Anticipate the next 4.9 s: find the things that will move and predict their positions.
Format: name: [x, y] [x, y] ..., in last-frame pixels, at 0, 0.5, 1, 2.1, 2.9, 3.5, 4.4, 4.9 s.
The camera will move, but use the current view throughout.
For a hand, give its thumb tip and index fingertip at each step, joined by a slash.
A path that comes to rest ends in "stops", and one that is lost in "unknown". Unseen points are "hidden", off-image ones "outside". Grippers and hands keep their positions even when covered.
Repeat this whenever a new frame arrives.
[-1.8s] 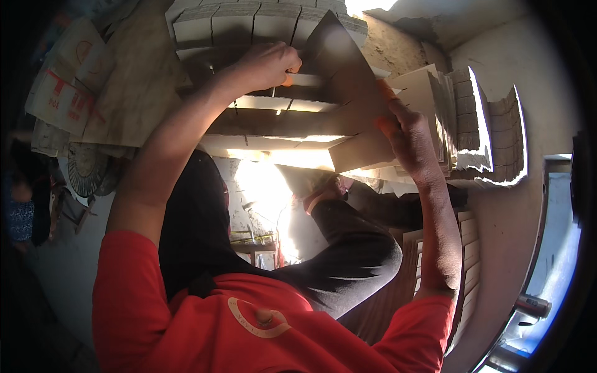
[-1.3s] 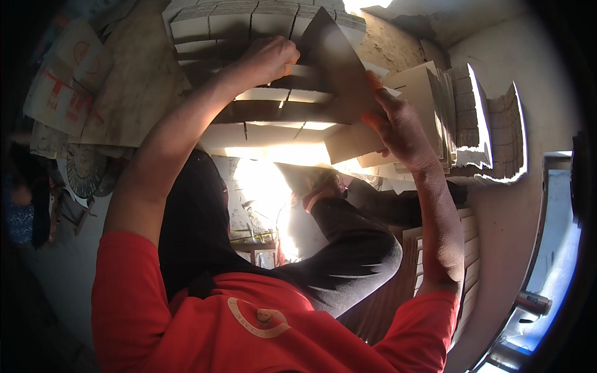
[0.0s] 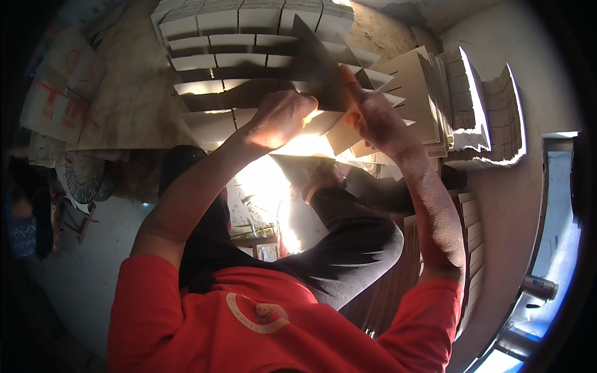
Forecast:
cardboard divider grid: [278, 91] [296, 88] [290, 90] [286, 94] [260, 91] [255, 86] [265, 89] [292, 90]
slotted cardboard sheet: [406, 91] [406, 96] [412, 93] [466, 62] [311, 58] [304, 57] [282, 73] [285, 88]
left hand: [306, 114]/[305, 113] [285, 123]/[286, 100] [264, 120]/[261, 97] [263, 124]/[259, 105] [258, 124]/[260, 119] [263, 117]/[266, 109] [268, 115]/[270, 107] [267, 122]/[268, 98]
right hand: [353, 118]/[346, 66] [423, 103]/[437, 96] [429, 107]/[437, 115] [474, 95]/[478, 103] [357, 81]/[364, 40] [347, 74]/[349, 36] [307, 110]/[300, 68] [413, 103]/[419, 89]

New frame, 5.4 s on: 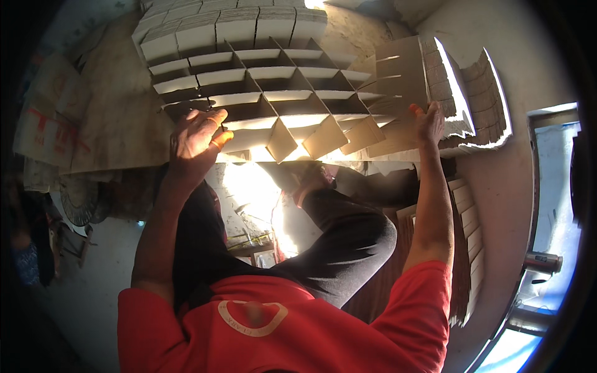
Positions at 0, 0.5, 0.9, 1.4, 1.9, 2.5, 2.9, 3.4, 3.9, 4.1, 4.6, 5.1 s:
cardboard divider grid: [269, 101] [260, 100] [211, 94] [207, 95] [205, 94] [275, 92] [281, 103] [292, 134] [449, 249] [446, 276] [435, 272] [451, 220]
slotted cardboard sheet: [401, 90] [351, 37] [213, 68] [202, 79] [186, 86] [204, 104] [222, 102] hidden hidden hidden hidden hidden
left hand: [226, 136]/[222, 113] [213, 139]/[208, 118] [207, 135]/[209, 121] [210, 130]/[209, 123] [214, 129]/[217, 117] [212, 127]/[212, 114] [217, 123]/[221, 74] [205, 115]/[210, 105] [322, 196]/[343, 176] [330, 206]/[358, 193] [345, 208]/[368, 192] [368, 245]/[390, 230]
right hand: [414, 107]/[426, 107] [392, 46]/[414, 14] [268, 65]/[266, 9] [249, 76]/[239, 33] [235, 77]/[217, 44] [224, 110]/[229, 106] [294, 55]/[322, 47] [264, 142]/[263, 106] [430, 278]/[445, 264] [429, 296]/[441, 290] [417, 301]/[430, 288] [482, 170]/[493, 175]

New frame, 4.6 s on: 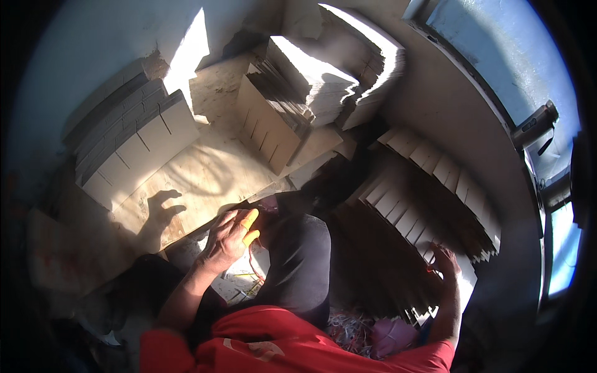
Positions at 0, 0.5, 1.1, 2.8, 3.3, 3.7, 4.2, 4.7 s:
stack of slotted cardboard sheets: [364, 51] [364, 51] [351, 54] [351, 53] [362, 55] [368, 60] [367, 62] [361, 57]
left hand: [252, 234]/[253, 212] [304, 252]/[308, 228] [305, 254]/[311, 231] [308, 257]/[312, 231] [308, 254]/[305, 215] [391, 109]/[404, 59] [391, 109]/[391, 86] [386, 104]/[373, 90]
right hand: [427, 263]/[433, 243] [387, 105]/[407, 99] [374, 70]/[383, 80] [369, 61]/[375, 63] [390, 78]/[394, 81] [384, 120]/[387, 116] [402, 119]/[383, 107] [398, 135]/[383, 116]

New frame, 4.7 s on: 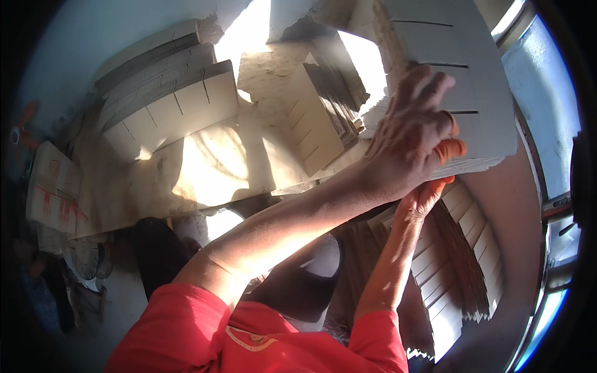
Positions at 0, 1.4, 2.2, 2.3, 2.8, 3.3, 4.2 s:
stack of slotted cardboard sheets: [448, 89] [270, 128] [258, 130] stops
slotted cardboard sheet: hidden [260, 130] [271, 127] [271, 121] [272, 80] [273, 63] [155, 154]
long slotted cardboard strip: [173, 114] [173, 114] [173, 114] [177, 116] [181, 117] [167, 113] [131, 235]
left hand: [458, 149]/[451, 129] [279, 170]/[274, 151] [197, 119]/[189, 107] [191, 107]/[184, 93] [193, 93]/[196, 85] [187, 111]/[187, 108] [145, 243]/[140, 238]
right hand: [451, 178]/[441, 152] [287, 139]/[304, 118] [296, 132]/[308, 124] [294, 133]/[306, 128] [294, 102]/[303, 105] [285, 104]/[276, 100] [188, 170]/[178, 156]

